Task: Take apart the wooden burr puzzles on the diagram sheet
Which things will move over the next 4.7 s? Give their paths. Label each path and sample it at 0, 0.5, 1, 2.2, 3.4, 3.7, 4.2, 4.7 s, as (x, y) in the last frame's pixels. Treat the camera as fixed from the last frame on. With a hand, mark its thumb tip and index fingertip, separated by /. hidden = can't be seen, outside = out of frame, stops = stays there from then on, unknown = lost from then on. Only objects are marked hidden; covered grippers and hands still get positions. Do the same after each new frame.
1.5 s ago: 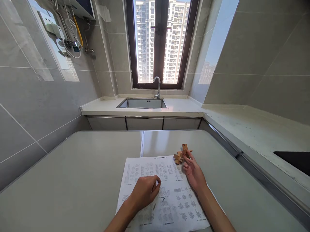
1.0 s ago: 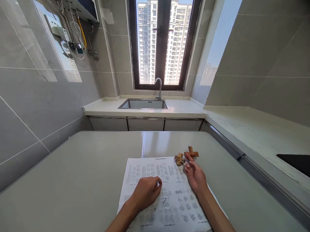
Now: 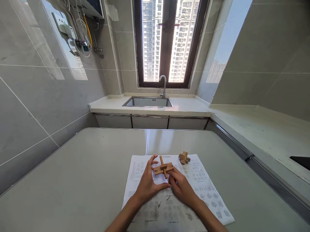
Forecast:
flat notched wooden piece: (162, 168) (162, 174) (162, 176) (164, 177) (150, 169) (146, 161) (141, 160) (140, 160)
flat notched wooden piece: (164, 168) (163, 174) (164, 175) (166, 175) (169, 163) (168, 164) stops
flat slotted wooden piece: (163, 167) (162, 174) (163, 175) (163, 171) (172, 163) (172, 164) stops
left hand: (169, 185)/(156, 156) (167, 186)/(162, 161) (171, 190)/(162, 163) (172, 189)/(172, 181) (149, 160)/(152, 161) (148, 162)/(150, 162) (142, 160)/(141, 162) (141, 160)/(139, 160)
right hand: (170, 176)/(163, 177) (173, 170)/(171, 183) (171, 170)/(172, 181) (170, 169)/(172, 182) (179, 161)/(176, 172) stops

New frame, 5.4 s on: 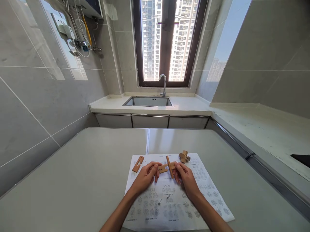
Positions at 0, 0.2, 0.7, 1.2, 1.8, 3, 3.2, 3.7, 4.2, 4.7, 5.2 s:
flat notched wooden piece: (166, 168) (165, 168) (166, 170) (166, 173) (165, 174) (164, 176) (164, 176) (164, 176) (164, 172) (165, 173) (161, 168)
flat slotted wooden piece: (170, 167) (168, 167) (168, 170) (167, 175) (166, 175) (168, 178) (169, 179) (172, 177) (172, 174) (175, 173) (170, 173)
left hand: (157, 165)/(162, 165) (163, 170)/(164, 177) (162, 172)/(162, 183) (161, 169)/(159, 183) (160, 168)/(160, 181) (161, 169)/(161, 182) (161, 169)/(160, 183) (160, 168)/(158, 181) (159, 166)/(160, 177) (160, 167)/(159, 179) (158, 168)/(155, 176)
right hand: (176, 163)/(173, 172) (175, 163)/(173, 172) (175, 167)/(166, 171) (173, 171)/(164, 174) (173, 172)/(162, 171) (173, 175)/(165, 169) (173, 175)/(166, 169) (173, 173)/(170, 170) (173, 168)/(167, 164) (176, 168)/(170, 166) (168, 168)/(168, 171)

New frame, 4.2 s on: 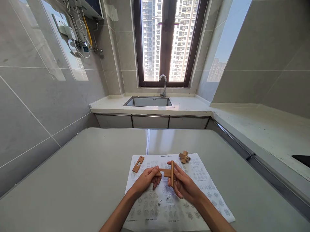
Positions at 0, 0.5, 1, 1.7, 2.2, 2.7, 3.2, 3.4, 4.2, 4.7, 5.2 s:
flat notched wooden piece: (164, 173) (166, 173) (161, 168) (159, 170) (158, 173) (146, 161) (141, 165) stops
flat slotted wooden piece: (172, 174) (175, 174) (171, 174) (172, 175) (163, 171) (154, 162) (149, 162) stops
left hand: (160, 166)/(160, 178) (161, 167)/(159, 180) (159, 168)/(156, 177) (158, 171)/(155, 177) (163, 177)/(166, 169) (151, 170)/(157, 162) (156, 173)/(163, 165) (161, 180)/(169, 169) stops
right hand: (174, 169)/(168, 164) (177, 168)/(171, 167) (169, 168)/(168, 172) (172, 169)/(172, 165) (168, 173)/(166, 171) (168, 177)/(163, 173) (168, 176)/(164, 172) (168, 177)/(163, 171) (169, 176)/(164, 171) (178, 165)/(183, 155) (180, 164)/(188, 156)

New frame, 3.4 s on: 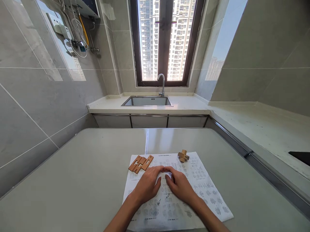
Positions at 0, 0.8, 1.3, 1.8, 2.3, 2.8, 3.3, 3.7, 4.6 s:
chunky wooden burr puzzle: (183, 156) (183, 156) (183, 156) (183, 155) (186, 157) (184, 156) (181, 156) (169, 160) (163, 172)
left hand: (160, 179)/(167, 169) (160, 179)/(167, 170) (160, 179)/(167, 170) (160, 179)/(166, 170) (160, 179)/(167, 170) (161, 180)/(167, 171) (160, 179)/(167, 172) (163, 175)/(162, 164) (163, 175)/(165, 166)
right hand: (167, 176)/(162, 170) (168, 175)/(162, 171) (177, 165)/(181, 154) (179, 163)/(186, 155) (182, 161)/(191, 153) (181, 161)/(186, 151) (179, 163)/(179, 155) (174, 164)/(173, 165) (168, 175)/(165, 174)

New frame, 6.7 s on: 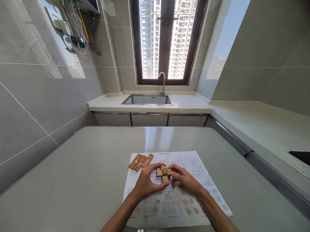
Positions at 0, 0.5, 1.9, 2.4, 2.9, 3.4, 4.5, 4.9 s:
chunky wooden burr puzzle: (164, 174) (164, 179) (161, 173) (160, 172) (159, 171) (161, 169) (165, 162) (166, 163)
left hand: (167, 184)/(165, 165) (171, 193)/(170, 172) (167, 182)/(163, 168) (166, 179)/(163, 167) (166, 177)/(163, 172) (166, 184)/(161, 171) (161, 168)/(163, 170) (162, 168)/(165, 170)
right hand: (169, 174)/(166, 173) (168, 185)/(161, 185) (165, 177)/(163, 175) (164, 176)/(164, 175) (165, 175)/(161, 172) (168, 169)/(165, 168) (168, 166)/(165, 168) (169, 166)/(166, 173)

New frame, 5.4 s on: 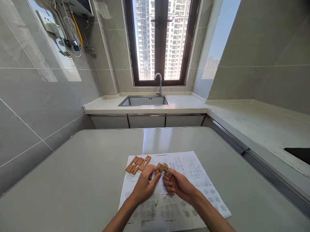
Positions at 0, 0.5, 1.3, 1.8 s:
chunky wooden burr puzzle: (165, 170) (156, 170) (165, 171) (159, 175)
chunky notched wooden block: hidden (154, 163) (156, 174) (155, 178)
left hand: (160, 172)/(160, 177) (153, 167)/(151, 172) (157, 182)/(159, 165) (158, 183)/(164, 173)
right hand: (168, 168)/(168, 182) (163, 171)/(163, 180) (164, 176)/(166, 175) (161, 181)/(157, 180)

